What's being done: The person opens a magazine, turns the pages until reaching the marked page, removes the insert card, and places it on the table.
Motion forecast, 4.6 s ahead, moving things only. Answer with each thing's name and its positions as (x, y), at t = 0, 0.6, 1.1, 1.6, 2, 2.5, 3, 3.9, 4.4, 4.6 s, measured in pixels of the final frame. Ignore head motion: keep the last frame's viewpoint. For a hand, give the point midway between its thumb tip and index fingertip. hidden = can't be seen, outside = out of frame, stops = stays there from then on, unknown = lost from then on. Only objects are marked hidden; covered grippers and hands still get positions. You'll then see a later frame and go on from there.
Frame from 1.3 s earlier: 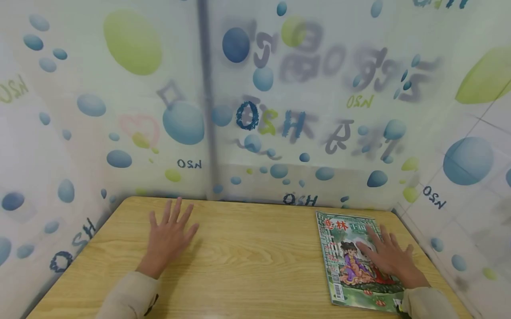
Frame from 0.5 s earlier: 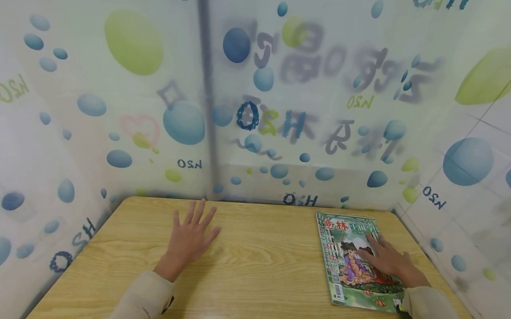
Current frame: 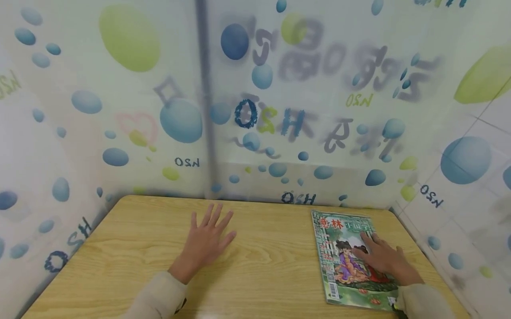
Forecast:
illustrated magazine with green cover: (355, 257) (341, 256) (331, 257) (320, 258) (312, 258) (299, 259) (290, 260) (274, 257) (270, 254) (270, 254)
left hand: (228, 223) (241, 226) (256, 228) (267, 234) (274, 244) (277, 259) (268, 261) (250, 259) stops
right hand: (354, 241) (339, 242) (330, 243) (320, 243) (312, 242) (301, 242) (292, 242) (284, 253) (295, 281) (297, 283)

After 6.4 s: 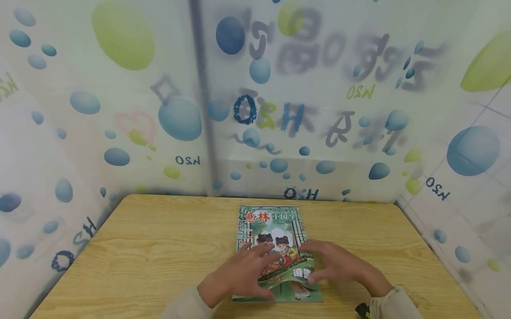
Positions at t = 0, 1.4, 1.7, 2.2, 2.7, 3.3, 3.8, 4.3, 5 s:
illustrated magazine with green cover: (272, 251) (272, 251) (270, 251) (257, 250) (252, 250) (248, 250) stops
left hand: (275, 276) (260, 259) (249, 257) (244, 264) (239, 260) (230, 261) (230, 264) (231, 263) (239, 266)
right hand: (298, 264) (298, 273) (298, 278) (297, 278) (297, 278) (297, 277) (297, 277) (296, 275) (293, 267)

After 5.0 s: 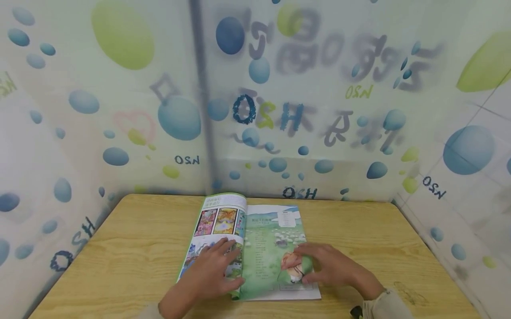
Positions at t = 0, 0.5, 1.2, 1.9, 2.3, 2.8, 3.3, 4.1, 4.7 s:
left hand: (239, 265) (245, 273) (243, 269) (258, 272) (257, 274) (248, 275) (241, 279) (242, 276) (241, 273)
right hand: (292, 266) (290, 256) (292, 247) (301, 230) (296, 256) (296, 275) stops

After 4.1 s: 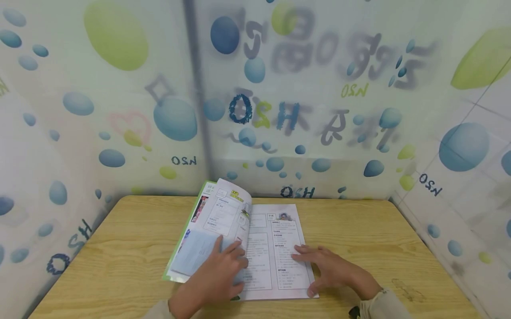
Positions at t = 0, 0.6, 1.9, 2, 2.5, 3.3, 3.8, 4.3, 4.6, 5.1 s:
left hand: (241, 276) (239, 273) (245, 280) (246, 281) (246, 279) (242, 274) (257, 274) (258, 273) (253, 272) (247, 273)
right hand: (294, 275) (294, 275) (289, 266) (289, 265) (288, 258) (289, 247) (295, 236) (298, 231) (295, 238) (292, 271)

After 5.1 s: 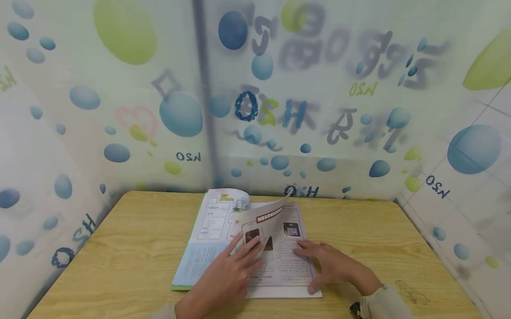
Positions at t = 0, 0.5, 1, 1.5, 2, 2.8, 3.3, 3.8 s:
right hand: (296, 270) (295, 270) (296, 270) (296, 270) (294, 268) (291, 264) (290, 257) (297, 239)

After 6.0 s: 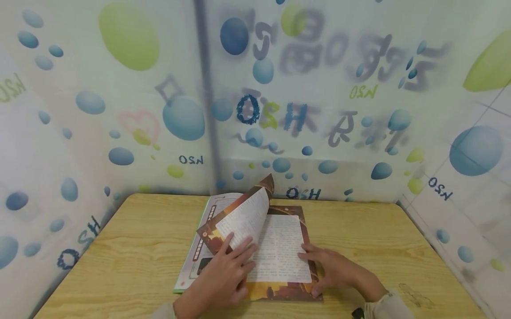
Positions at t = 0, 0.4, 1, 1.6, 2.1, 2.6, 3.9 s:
left hand: (245, 274) (240, 276) (240, 274) (242, 270) (245, 273) (249, 280) (260, 273)
right hand: (300, 273) (299, 274) (300, 273) (298, 271) (297, 268) (295, 262) (300, 239)

